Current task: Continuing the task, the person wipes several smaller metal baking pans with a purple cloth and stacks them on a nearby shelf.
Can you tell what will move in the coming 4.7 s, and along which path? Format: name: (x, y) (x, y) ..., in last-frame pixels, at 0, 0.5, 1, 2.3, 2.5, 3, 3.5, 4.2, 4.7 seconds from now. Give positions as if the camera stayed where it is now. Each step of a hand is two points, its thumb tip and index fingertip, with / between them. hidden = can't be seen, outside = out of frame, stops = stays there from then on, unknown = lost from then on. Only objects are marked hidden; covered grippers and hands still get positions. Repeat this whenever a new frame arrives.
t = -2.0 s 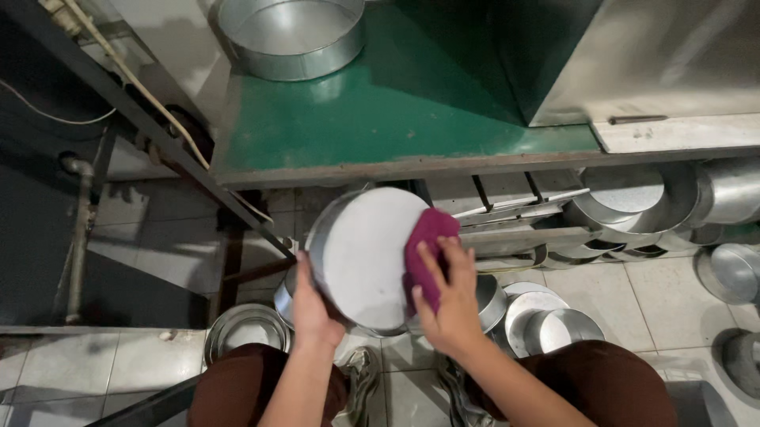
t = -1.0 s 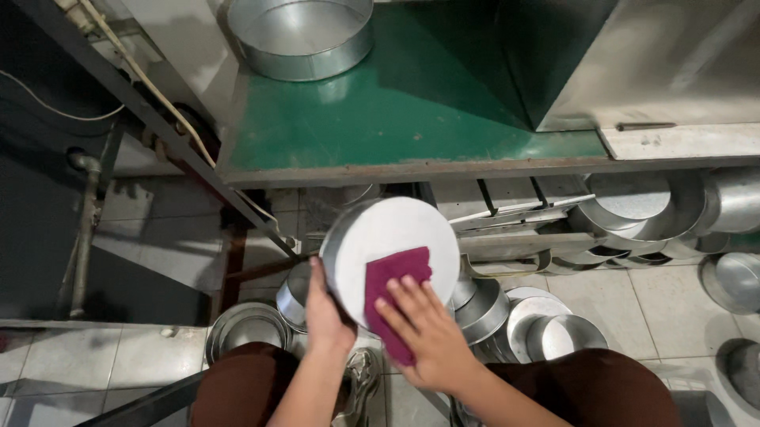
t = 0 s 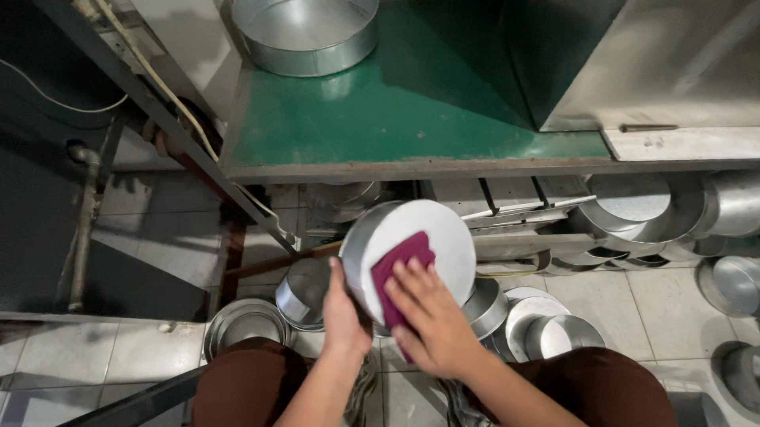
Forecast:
round metal baking pan: (407, 263) (407, 264) (423, 296) (412, 292) (407, 275) (422, 270) (415, 296) (412, 304) (408, 290)
purple cloth: (401, 279) (394, 279) (424, 266) (448, 260) (465, 288) (507, 291) (487, 300) (468, 304) (476, 277)
left hand: (334, 258)/(367, 253) (333, 257)/(367, 253) (375, 268)/(377, 301) (363, 283)/(360, 310) (331, 271)/(353, 274) (322, 257)/(358, 259) (363, 273)/(349, 295) (379, 277)/(362, 298) (349, 255)/(346, 281)
right hand: (395, 332)/(390, 284) (389, 329)/(382, 290) (413, 316)/(399, 280) (469, 267)/(452, 239) (479, 255)/(459, 256) (496, 233)/(465, 236) (474, 262)/(460, 263) (457, 264)/(445, 270) (471, 246)/(456, 238)

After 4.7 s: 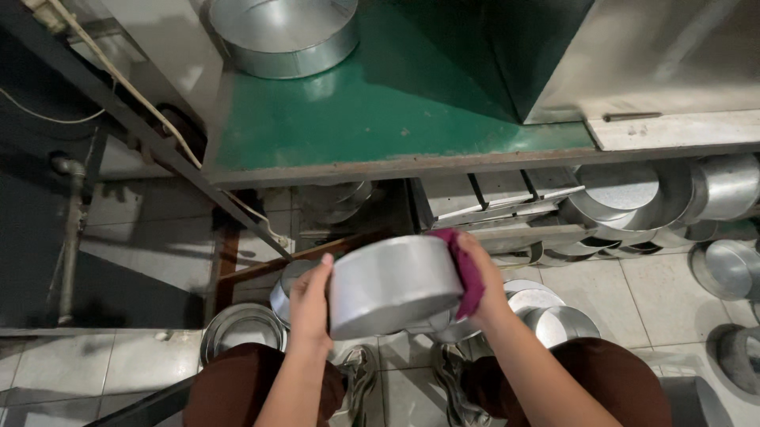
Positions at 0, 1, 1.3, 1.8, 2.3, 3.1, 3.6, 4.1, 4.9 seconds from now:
round metal baking pan: (397, 288) (409, 354) (407, 336) (369, 315) (371, 317) (365, 311) (365, 314) (392, 312) (392, 289)
purple cloth: (464, 273) (459, 249) (435, 283) (416, 310) (407, 290) (409, 310) (414, 303) (463, 245) (469, 240)
left hand: (336, 256)/(334, 282) (401, 302)/(395, 293) (393, 288)/(389, 278) (411, 321)/(401, 307) (403, 308)/(398, 304) (401, 299)/(392, 298) (404, 302)/(390, 303) (378, 283)/(366, 291) (371, 267)/(363, 285)
right hand: (458, 242)/(443, 235) (480, 245)/(465, 228) (462, 267)/(421, 257) (414, 308)/(410, 303) (420, 281)/(404, 276) (407, 295)/(397, 299) (411, 319)/(410, 304) (465, 247)/(472, 228) (466, 247)/(471, 235)

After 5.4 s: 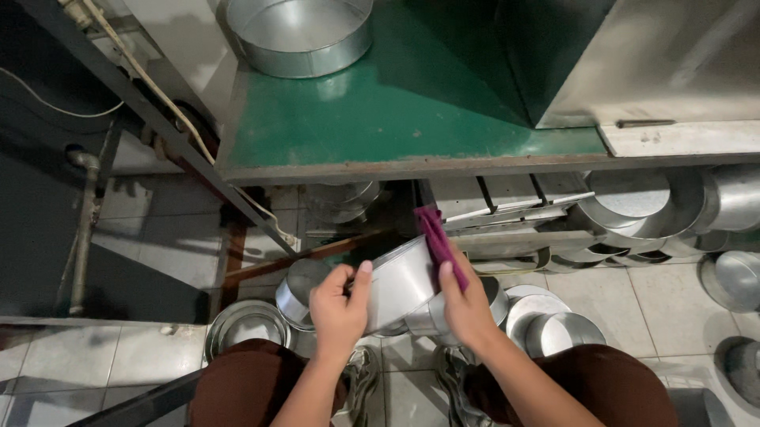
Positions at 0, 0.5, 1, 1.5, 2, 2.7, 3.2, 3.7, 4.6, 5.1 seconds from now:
round metal baking pan: (400, 285) (402, 285) (415, 282) (412, 274) (403, 268) (419, 285) (417, 284) (412, 290) (395, 264) (411, 280)
purple cloth: (439, 246) (450, 247) (421, 249) (391, 271) (399, 278) (469, 248) (467, 251) (443, 261) (455, 304) (488, 274)
left hand: (366, 267)/(357, 295) (341, 259)/(350, 286) (345, 261)/(370, 265) (341, 265)/(370, 260) (330, 263)/(360, 260) (357, 267)/(366, 303) (351, 269)/(357, 309) (366, 276)/(368, 314) (318, 269)/(344, 252) (321, 245)/(355, 256)
right hand: (445, 262)/(435, 236) (427, 287)/(449, 246) (416, 310)/(409, 254) (388, 312)/(382, 276) (379, 325)/(383, 272) (491, 230)/(466, 231) (489, 237)/(461, 234) (461, 285)/(440, 260) (452, 261)/(427, 254) (480, 242)/(474, 249)

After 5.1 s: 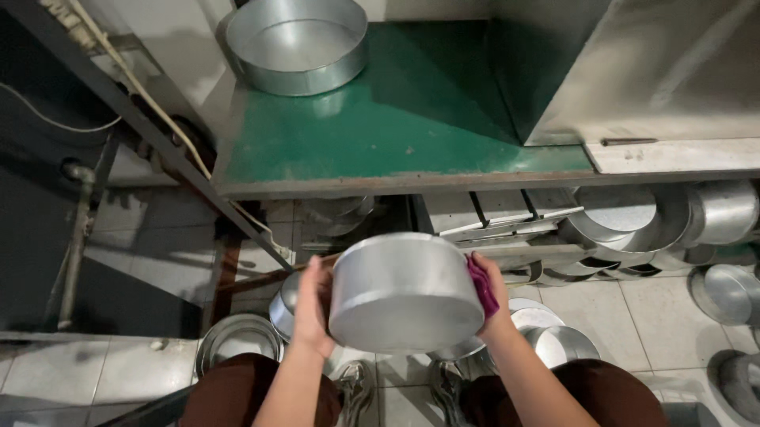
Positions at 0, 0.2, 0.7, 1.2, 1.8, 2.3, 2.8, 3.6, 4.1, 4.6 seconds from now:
round metal baking pan: (406, 293) (404, 302) (392, 324) (418, 318) (405, 280) (428, 291) (439, 308) (439, 308) (438, 312) (422, 295)
purple cloth: (482, 287) (477, 296) (425, 323) (489, 285) (516, 267) (416, 295) (414, 289) (420, 268) (417, 280) (433, 280)
left hand: (317, 258)/(350, 269) (336, 269)/(340, 283) (381, 289)/(363, 318) (342, 274)/(369, 288) (363, 289)/(342, 258) (393, 309)/(369, 256) (411, 328)/(389, 261) (405, 331)/(387, 260) (402, 331)/(389, 259) (389, 316)/(364, 253)
right hand: (474, 255)/(468, 262) (462, 258)/(451, 262) (410, 302)/(419, 313) (480, 249)/(468, 260) (541, 237)/(521, 228) (430, 285)/(419, 250) (422, 306)/(406, 271) (414, 297)/(412, 259) (413, 301)/(408, 266) (451, 271)/(449, 270)

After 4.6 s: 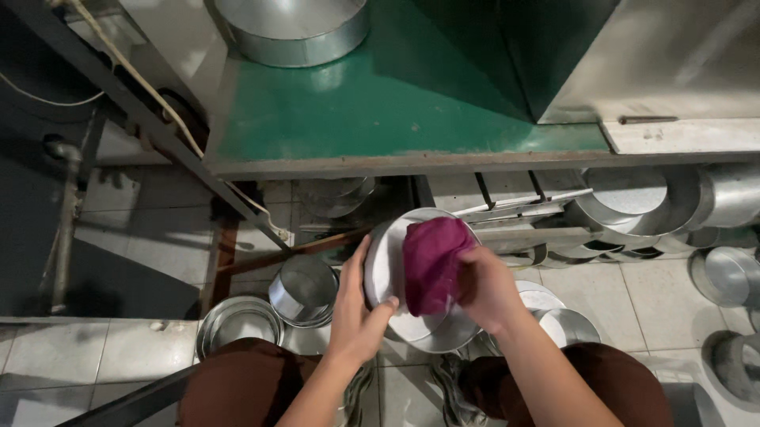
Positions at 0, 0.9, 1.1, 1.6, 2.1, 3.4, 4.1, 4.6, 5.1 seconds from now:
round metal baking pan: (425, 280) (430, 289) (435, 294) (418, 291) (412, 280) (424, 296) (433, 289) (435, 294) (449, 307)
purple cloth: (436, 264) (423, 248) (427, 254) (456, 275) (399, 330) (438, 260) (441, 238) (436, 257) (431, 264)
left hand: (391, 302)/(365, 236) (399, 312)/(375, 243) (402, 314)/(387, 243) (390, 303)/(381, 235) (387, 292)/(369, 234) (387, 287)/(385, 239) (382, 278)/(376, 236) (384, 282)/(382, 240) (396, 291)/(398, 247)
right hand: (455, 256)/(453, 255) (438, 278)/(432, 241) (430, 283)/(412, 245) (444, 305)/(433, 296) (409, 335)/(385, 337) (427, 279)/(414, 246) (457, 274)/(447, 243) (445, 288)/(444, 256) (418, 294)/(411, 260)

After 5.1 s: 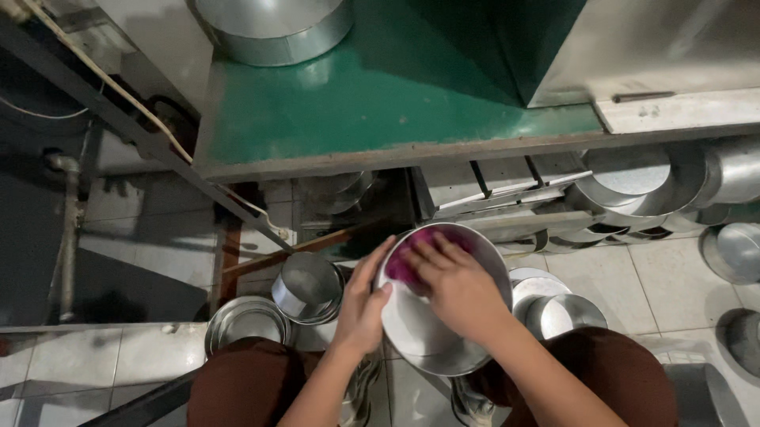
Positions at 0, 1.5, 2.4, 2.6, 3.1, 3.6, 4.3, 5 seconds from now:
round metal baking pan: (443, 298) (404, 268) (434, 304) (427, 299) (391, 284) (387, 277) (423, 275) (396, 281)
purple cloth: (425, 255) (393, 313) (460, 285) (448, 251) (425, 265) (422, 255) (485, 219) (440, 238)
left hand: (388, 284)/(390, 240) (361, 271)/(354, 226) (384, 275)/(397, 261) (396, 275)/(383, 280) (365, 254)/(350, 286) (344, 251)/(334, 290) (347, 256)/(347, 261) (358, 259)/(344, 287)
right hand: (414, 286)/(405, 252) (419, 319)/(400, 319) (436, 288)/(457, 298) (475, 242)/(474, 263) (439, 283)/(434, 260) (430, 271)/(405, 267) (480, 234)/(483, 226) (446, 254)/(435, 221)

